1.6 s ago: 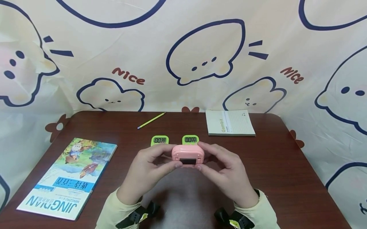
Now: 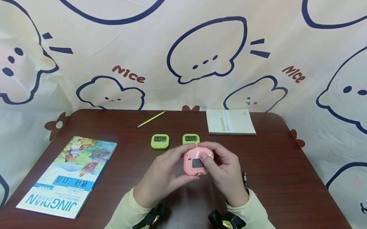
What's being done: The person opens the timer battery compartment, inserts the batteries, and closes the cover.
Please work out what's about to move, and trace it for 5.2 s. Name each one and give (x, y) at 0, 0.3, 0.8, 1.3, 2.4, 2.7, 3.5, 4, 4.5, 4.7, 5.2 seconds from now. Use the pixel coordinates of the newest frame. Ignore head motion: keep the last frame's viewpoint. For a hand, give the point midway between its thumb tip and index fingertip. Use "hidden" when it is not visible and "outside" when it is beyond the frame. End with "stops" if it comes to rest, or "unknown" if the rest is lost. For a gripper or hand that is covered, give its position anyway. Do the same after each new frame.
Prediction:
pink digital timer: (198, 162) (198, 161) (197, 159) (191, 157) (187, 155) stops
pink battery cover: (197, 151) (198, 151) (199, 148) (210, 144) (200, 179) (199, 181) stops
black AAA battery: (245, 179) (245, 179) (245, 179) (245, 179) (245, 179) (245, 179) (245, 179) (245, 179) (244, 177) (243, 176) (232, 170)
left hand: (194, 162) (194, 161) (194, 160) (186, 157) (182, 155) stops
right hand: (196, 149) (196, 149) (196, 147) (212, 141) (203, 179) (201, 182) (209, 182) (233, 177) (240, 174) (240, 174) (234, 168)

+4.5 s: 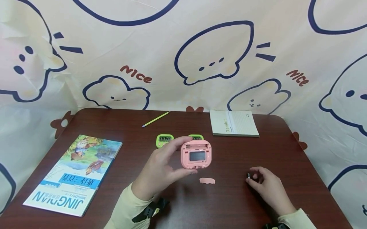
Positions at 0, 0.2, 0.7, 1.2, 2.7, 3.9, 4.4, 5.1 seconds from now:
pink digital timer: (196, 155) (196, 155) (197, 155) (197, 155) (199, 159) (202, 160) (202, 160) (198, 155)
black AAA battery: (249, 177) (249, 177) (238, 170) (226, 163) (204, 152) (204, 152) (202, 152) (198, 147)
right hand: (244, 175) (244, 175) (239, 169) (228, 162) (203, 155) (210, 150) (208, 150) (212, 156)

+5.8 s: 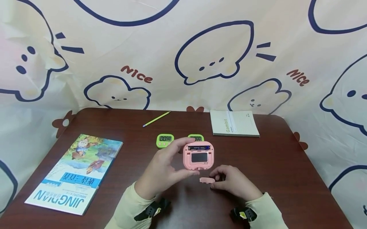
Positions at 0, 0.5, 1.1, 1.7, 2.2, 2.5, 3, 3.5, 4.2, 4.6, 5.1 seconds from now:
pink digital timer: (198, 156) (199, 156) (199, 157) (203, 160) (205, 161) (204, 163) (204, 162) (204, 161) (205, 162) stops
pink battery cover: (207, 181) (208, 183) hidden hidden (212, 141) (208, 149) (205, 150) (205, 149) (208, 148) (207, 152) (209, 154)
black AAA battery: (199, 148) (199, 148) (200, 149) (204, 152) (206, 153) (205, 155) hidden hidden (207, 155) hidden hidden
left hand: (193, 156) (194, 156) (194, 156) (198, 160) (200, 162) (199, 163) (199, 163) (200, 161) (200, 163) stops
right hand: (206, 182) (208, 184) (205, 169) (210, 148) (214, 141) (211, 149) (208, 151) (208, 148) (210, 149) (210, 154) (212, 156)

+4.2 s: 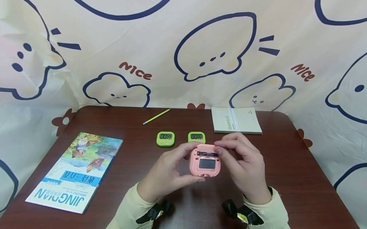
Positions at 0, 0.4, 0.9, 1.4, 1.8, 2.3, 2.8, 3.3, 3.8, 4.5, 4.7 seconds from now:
pink digital timer: (205, 162) (205, 162) (206, 164) (205, 164) (205, 164) (205, 165) (205, 165) (206, 165) (203, 160) (202, 155) (202, 155)
pink battery cover: (208, 148) (207, 152) (208, 154) (208, 153) (208, 154) (207, 155) (207, 155) (208, 156) (204, 149) (202, 144) (202, 145)
right hand: (211, 148) (211, 153) (213, 155) (212, 154) (212, 156) (211, 156) (211, 157) (211, 158) (207, 154) (201, 156) (200, 157)

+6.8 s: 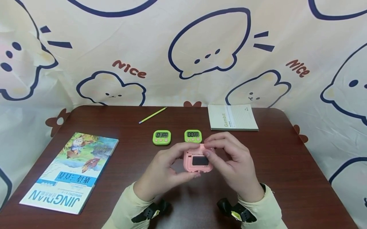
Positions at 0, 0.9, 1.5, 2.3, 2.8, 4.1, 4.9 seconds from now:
pink digital timer: (198, 159) (194, 153) (195, 154) (199, 153) (195, 150) stops
pink battery cover: (198, 149) (194, 143) (195, 144) hidden hidden hidden hidden
left hand: (195, 161) (189, 156) (190, 157) (187, 154) (185, 152) (188, 152) (188, 150)
right hand: (200, 151) (193, 156) (195, 156) (197, 151) (194, 153) (195, 151) (194, 149)

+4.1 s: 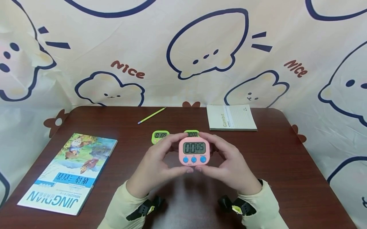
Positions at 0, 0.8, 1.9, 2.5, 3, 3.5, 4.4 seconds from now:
pink digital timer: (194, 151) (194, 149) (197, 144) (211, 146) (221, 140) (226, 139) (225, 137)
left hand: (186, 152) (187, 150) (190, 145) (202, 146) (213, 140) (217, 139) (217, 137)
right hand: (194, 151) (193, 149) (198, 144) (210, 146) (221, 140) (225, 140) (226, 138)

